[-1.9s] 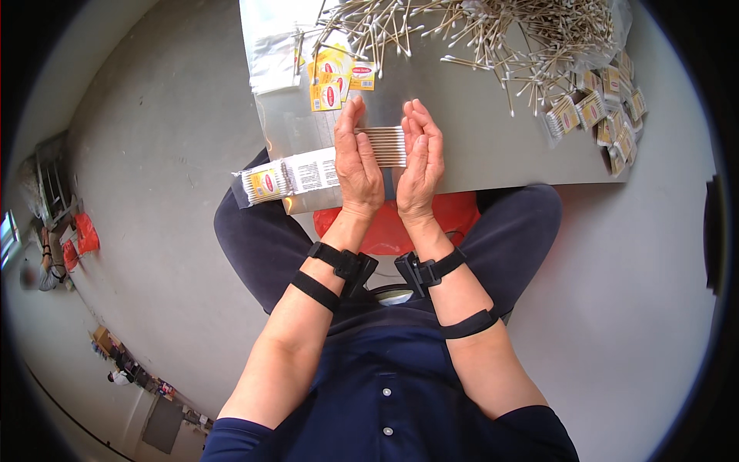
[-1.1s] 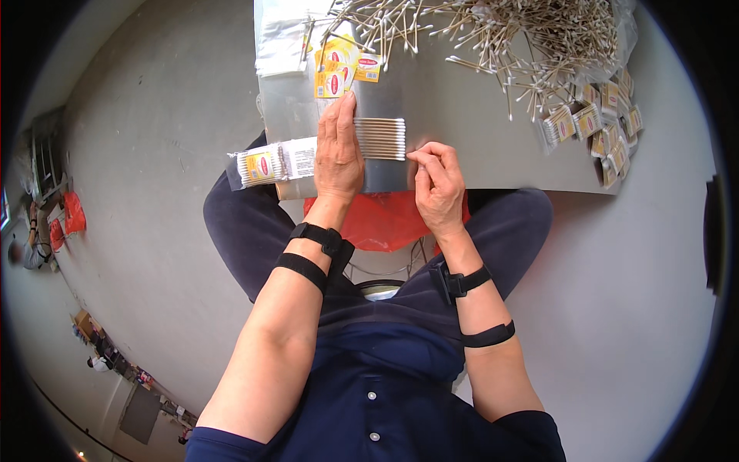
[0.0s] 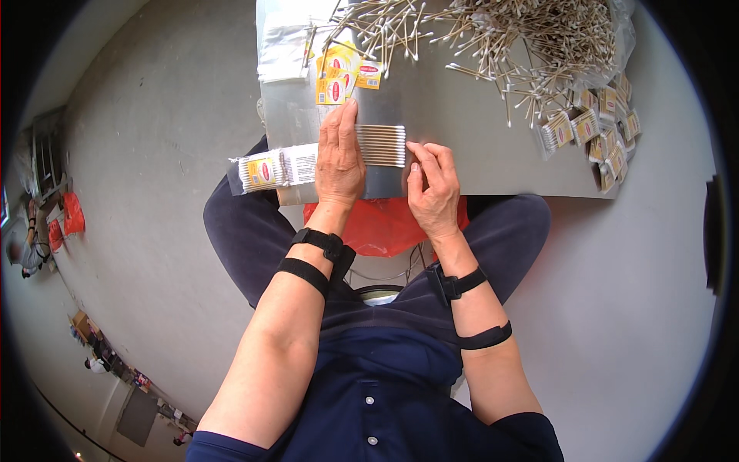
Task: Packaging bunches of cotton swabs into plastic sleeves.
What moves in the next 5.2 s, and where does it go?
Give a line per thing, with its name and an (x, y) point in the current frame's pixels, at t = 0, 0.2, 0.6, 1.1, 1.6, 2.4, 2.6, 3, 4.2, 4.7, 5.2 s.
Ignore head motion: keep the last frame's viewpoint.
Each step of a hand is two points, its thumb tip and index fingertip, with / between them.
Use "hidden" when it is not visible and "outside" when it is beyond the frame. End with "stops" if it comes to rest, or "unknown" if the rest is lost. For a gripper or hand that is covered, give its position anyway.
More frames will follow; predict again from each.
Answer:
row of wooden cotton swabs: (380, 146) (380, 146) (380, 146) (381, 145) (337, 160) (329, 160) (327, 160) (325, 159) (319, 162) (323, 159) (328, 159)
plastic swab sleeve with yellow label: (286, 166) (286, 166) (286, 166) (286, 166) (286, 166) (289, 166) (296, 165) (291, 166) (292, 166) (296, 163) (305, 162)
right hand: (419, 165)/(412, 145) (419, 165)/(412, 144) (419, 164)/(413, 140) (427, 133)/(424, 107) (365, 142)/(358, 118) (331, 183)/(326, 135) (332, 182)/(324, 138) (331, 182)/(322, 140) (326, 180)/(319, 139) (332, 179)/(324, 139) (333, 178)/(325, 138)

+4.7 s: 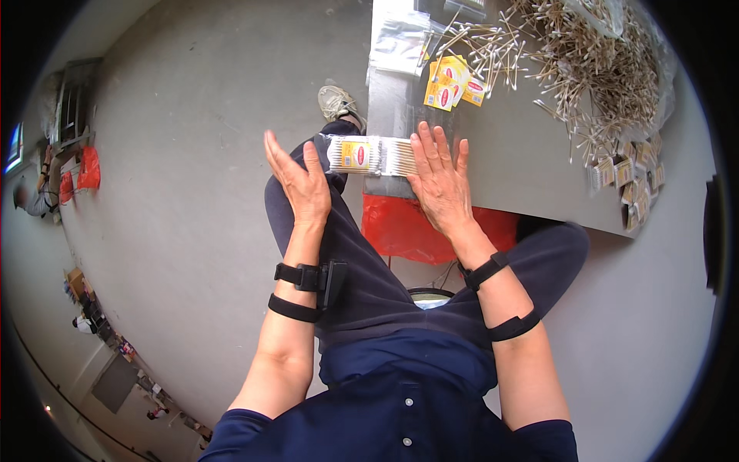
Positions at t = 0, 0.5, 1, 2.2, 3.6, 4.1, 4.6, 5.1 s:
left hand: (304, 141)/(270, 127) (391, 184)/(382, 135) (393, 177)/(384, 138) (379, 180)/(370, 151) (368, 160)/(374, 124) (396, 177)/(404, 139) (392, 177)/(402, 143) (388, 179)/(399, 144)
right hand: (410, 178)/(413, 138) (410, 178)/(414, 138) (408, 178)/(411, 138) (409, 177)/(411, 137) (404, 177)/(405, 137) (405, 176)/(407, 136) (457, 168)/(458, 137) (447, 156)/(447, 126)

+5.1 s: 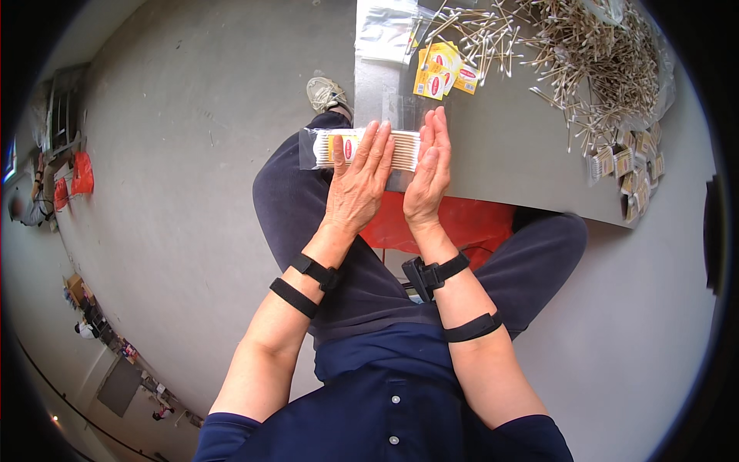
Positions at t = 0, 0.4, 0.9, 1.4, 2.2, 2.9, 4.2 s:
left hand: (377, 172)/(388, 136) (377, 172)/(388, 135) (372, 172)/(373, 133) (349, 175)/(341, 135) (372, 164)/(377, 121) (412, 197)/(400, 137) (382, 212)/(350, 151)
right hand: (438, 147)/(438, 115) (413, 172)/(424, 132) (389, 199)/(398, 140) unknown

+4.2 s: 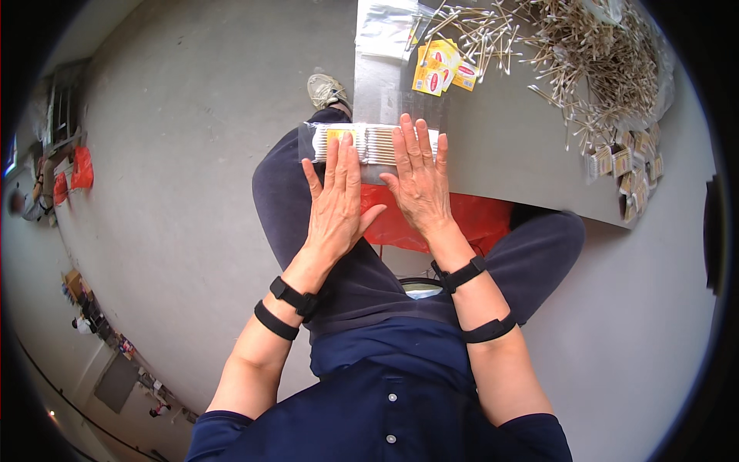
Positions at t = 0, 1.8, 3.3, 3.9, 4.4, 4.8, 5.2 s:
left hand: (380, 206)/(350, 144) (323, 114)/(342, 129) (316, 114)/(326, 130) (319, 116)/(331, 131) stops
right hand: (383, 174)/(397, 128) (388, 166)/(393, 126) (377, 165)/(383, 123) (423, 151)/(437, 115) (424, 147)/(432, 115) (392, 138)/(416, 101) (396, 131)/(421, 93)

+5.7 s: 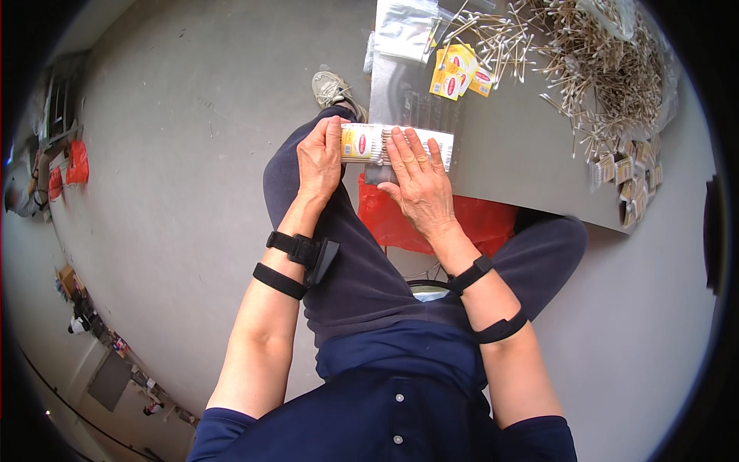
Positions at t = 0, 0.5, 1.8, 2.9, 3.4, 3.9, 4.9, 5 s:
left hand: (335, 117)/(348, 126) (335, 119)/(347, 126) (377, 173)/(389, 149) (377, 175)/(387, 150) (376, 174)/(387, 148) (386, 173)/(386, 131) (349, 133)/(349, 136) (350, 135)/(348, 138)
right hand: (380, 185)/(390, 139) (380, 199)/(387, 144) (405, 153)/(411, 149) (411, 155)/(409, 150) (417, 150)/(417, 141) (426, 150)/(429, 114) (412, 155)/(423, 116) (414, 157)/(423, 119)

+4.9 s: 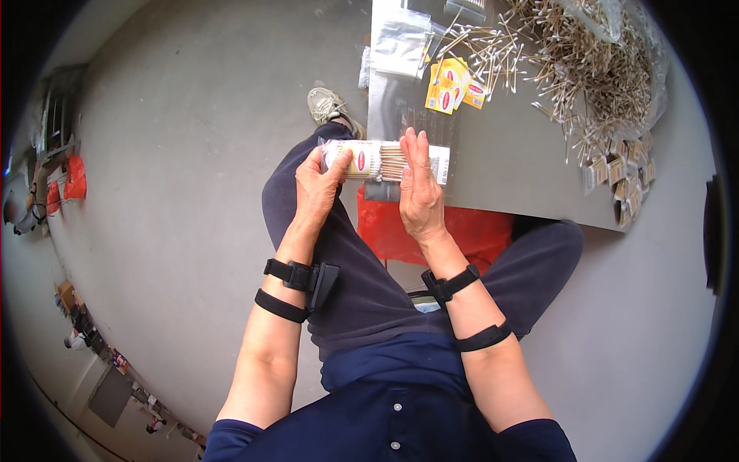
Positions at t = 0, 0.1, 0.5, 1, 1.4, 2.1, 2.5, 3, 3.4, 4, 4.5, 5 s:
right hand: (410, 169)/(420, 131) (412, 171)/(420, 134) (399, 159)/(401, 151) (399, 160)/(405, 156) (412, 157)/(412, 157) (422, 154)/(419, 155) (413, 157)/(414, 154) (438, 156)/(433, 130) (431, 157)/(425, 130) (417, 161)/(431, 129) (427, 156)/(432, 127) (420, 159)/(439, 136)

